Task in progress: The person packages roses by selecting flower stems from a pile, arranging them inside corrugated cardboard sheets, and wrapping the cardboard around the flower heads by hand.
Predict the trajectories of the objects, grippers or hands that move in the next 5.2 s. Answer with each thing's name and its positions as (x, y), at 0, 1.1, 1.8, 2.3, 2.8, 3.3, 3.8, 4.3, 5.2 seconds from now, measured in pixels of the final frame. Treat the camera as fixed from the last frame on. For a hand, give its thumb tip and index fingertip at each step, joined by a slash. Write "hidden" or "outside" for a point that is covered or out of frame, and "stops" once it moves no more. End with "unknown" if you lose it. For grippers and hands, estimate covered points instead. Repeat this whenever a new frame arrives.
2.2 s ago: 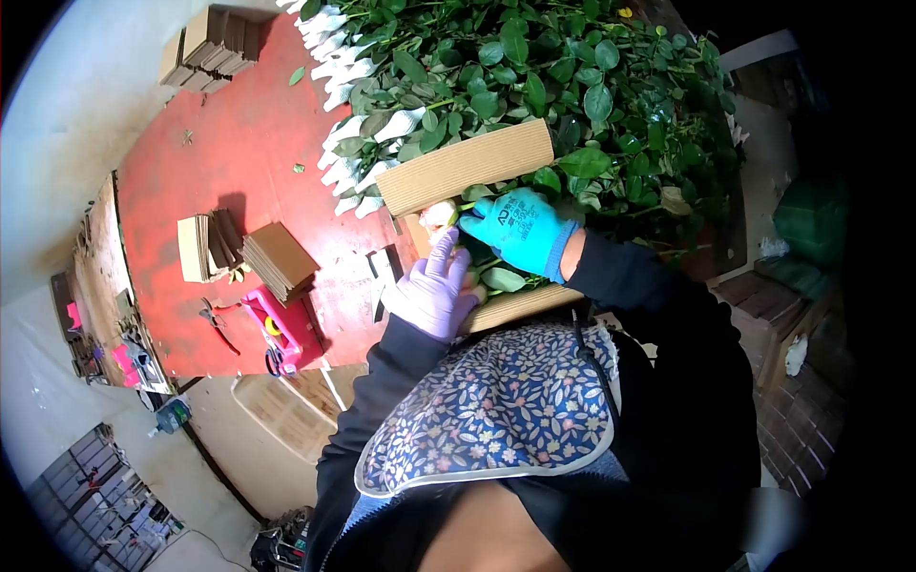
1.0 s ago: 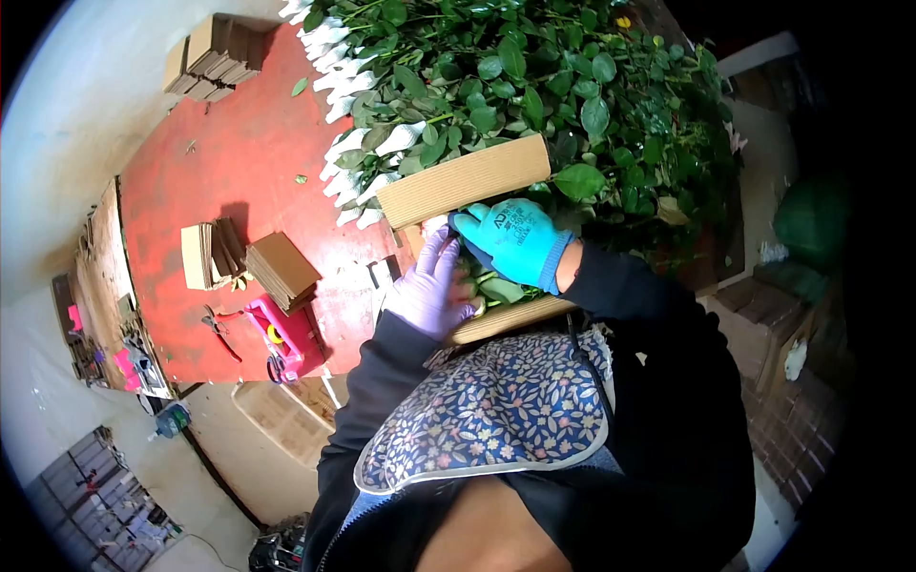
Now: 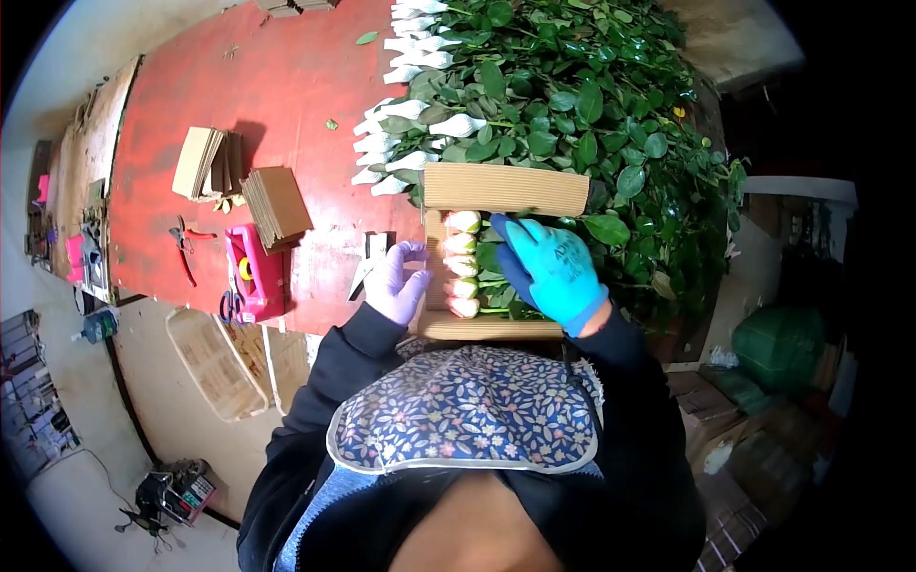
pale pink rose with leafy stem: (461, 245) (461, 245) (461, 245) (461, 245) (461, 245) (478, 244) (470, 241) (489, 261) (537, 229)
left hand: (424, 272)/(420, 247) (433, 289)/(433, 264) (427, 278)/(430, 240) (411, 271)/(421, 248) (424, 277)/(429, 247) (443, 280)/(449, 235) (468, 287)/(472, 262) (454, 298)/(472, 277) (463, 283)/(470, 246)
right hand: (505, 253)/(500, 219) (486, 288)/(484, 227) (482, 283)/(475, 227) (489, 279)/(478, 233) (491, 266)/(482, 239) (491, 267)/(490, 234) (495, 253)/(490, 234) (510, 261)/(500, 248) (533, 238)/(526, 221)

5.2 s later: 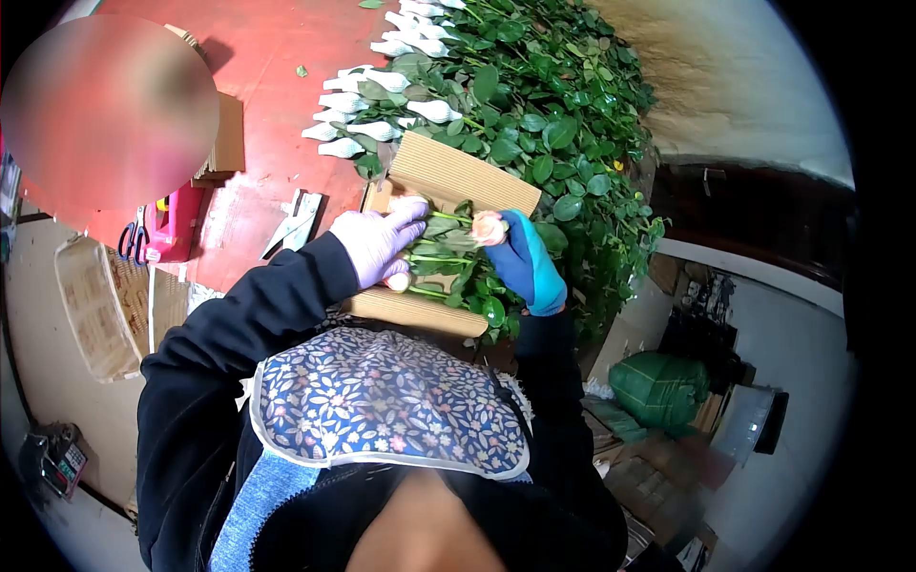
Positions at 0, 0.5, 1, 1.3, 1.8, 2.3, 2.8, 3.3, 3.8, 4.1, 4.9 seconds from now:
pale pink rose with leafy stem: (490, 229) (650, 259) (673, 388) (567, 446) hidden hidden hidden hidden hidden hidden hidden
left hand: (400, 264)/(415, 229) (401, 262)/(416, 226) (395, 261)/(409, 223) (398, 262)/(421, 223) (365, 246)/(384, 230) (382, 282)/(397, 272) (378, 286)/(387, 276) (383, 284)/(400, 275) (393, 296)/(407, 289) (401, 293)/(421, 283) (401, 285)/(418, 267)
right hand: (486, 237)/(482, 219) (690, 270)/(678, 258) (702, 413)/(704, 409) (607, 434)/(604, 433) (473, 292)/(466, 270) (427, 297)/(424, 289) (428, 289)/(428, 284) (427, 290)/(427, 290) (434, 281)/(433, 276) (438, 283)/(432, 275) (447, 260)/(446, 247)

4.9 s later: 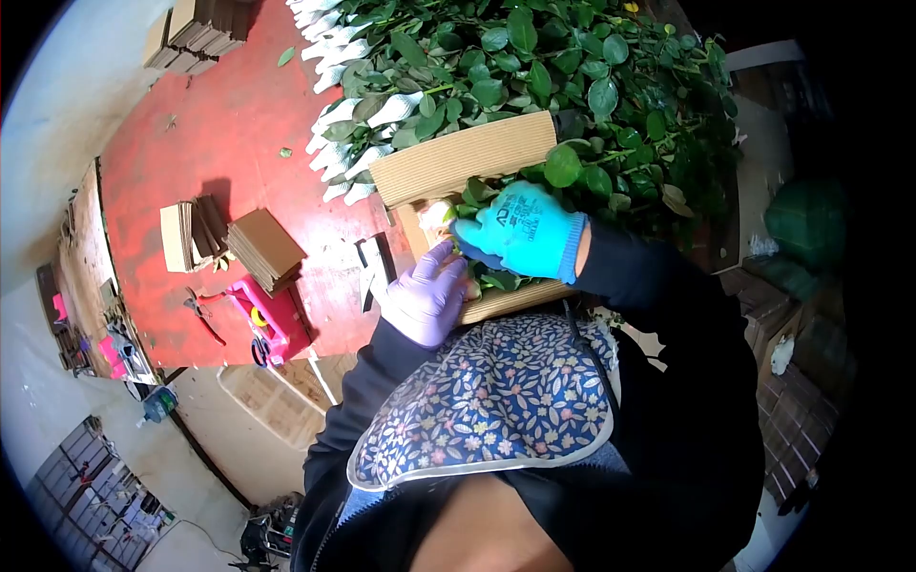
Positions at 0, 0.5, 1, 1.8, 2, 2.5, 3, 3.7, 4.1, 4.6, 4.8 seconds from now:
cream-pink rose with leafy stem: hidden hidden hidden outside outside outside (486, 166) (523, 151) (488, 187) (478, 192) (479, 171)
white mesh bud sleeve: hidden hidden hidden (344, 27) (356, 31) outside (400, 215) (450, 190) (425, 225) (413, 233) (416, 212)
pale pink rose with leafy stem: (437, 214) (440, 228) hidden hidden hidden hidden hidden (399, 243) stops
left hand: (458, 285)/(461, 262) (454, 283)/(459, 258) (463, 283)/(454, 234) (461, 293)/(454, 240) (462, 294)/(453, 241) (458, 289)/(447, 238) (445, 278)/(435, 232) (308, 271)/(332, 276) (382, 260)/(366, 236) (358, 267)/(348, 265) (360, 265)/(350, 243)
right hand: (483, 241)/(477, 227) (476, 231)/(468, 213) (478, 241)/(465, 216) outside (443, 7)/(435, 2) outside (545, 165)/(497, 154) (559, 154)/(524, 143) (528, 181)/(484, 171) (517, 178)/(479, 175) (521, 168)/(477, 162)

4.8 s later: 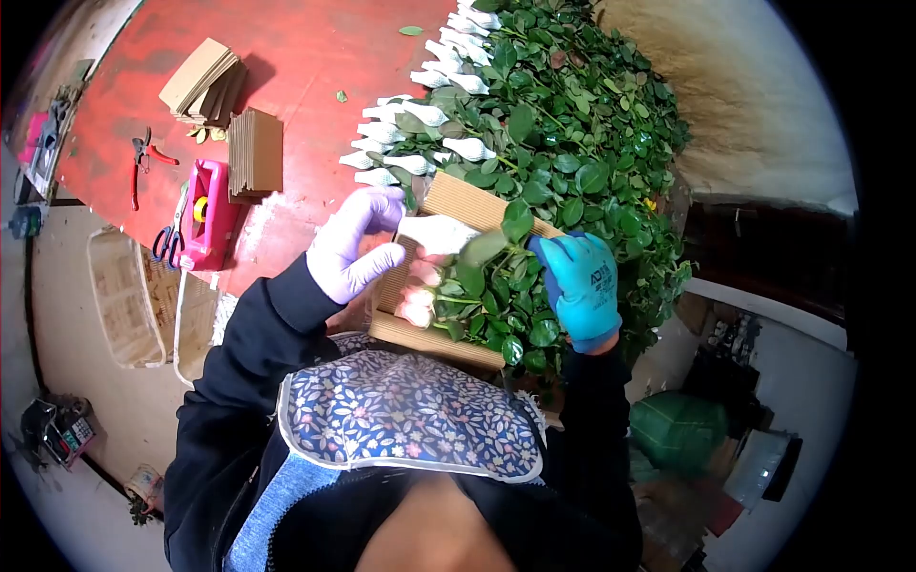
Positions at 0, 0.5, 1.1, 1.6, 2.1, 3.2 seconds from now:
cream-pink rose with leafy stem: (527, 249) (546, 240) (627, 244) (774, 422) (504, 256) (539, 276)
white mesh bud sleeve: (435, 235) (388, 202) (263, 247) stops
left hand: (401, 246)/(402, 222) (342, 203)/(343, 199) (430, 295)/(453, 271) (422, 302)/(443, 276) (422, 307)/(441, 279) (421, 301)/(444, 258)
right hand: (552, 267)/(533, 243) (569, 263)/(558, 241) (639, 265)/(642, 234) (776, 397)/(787, 416) (530, 285)/(516, 262) (557, 304)/(567, 279)

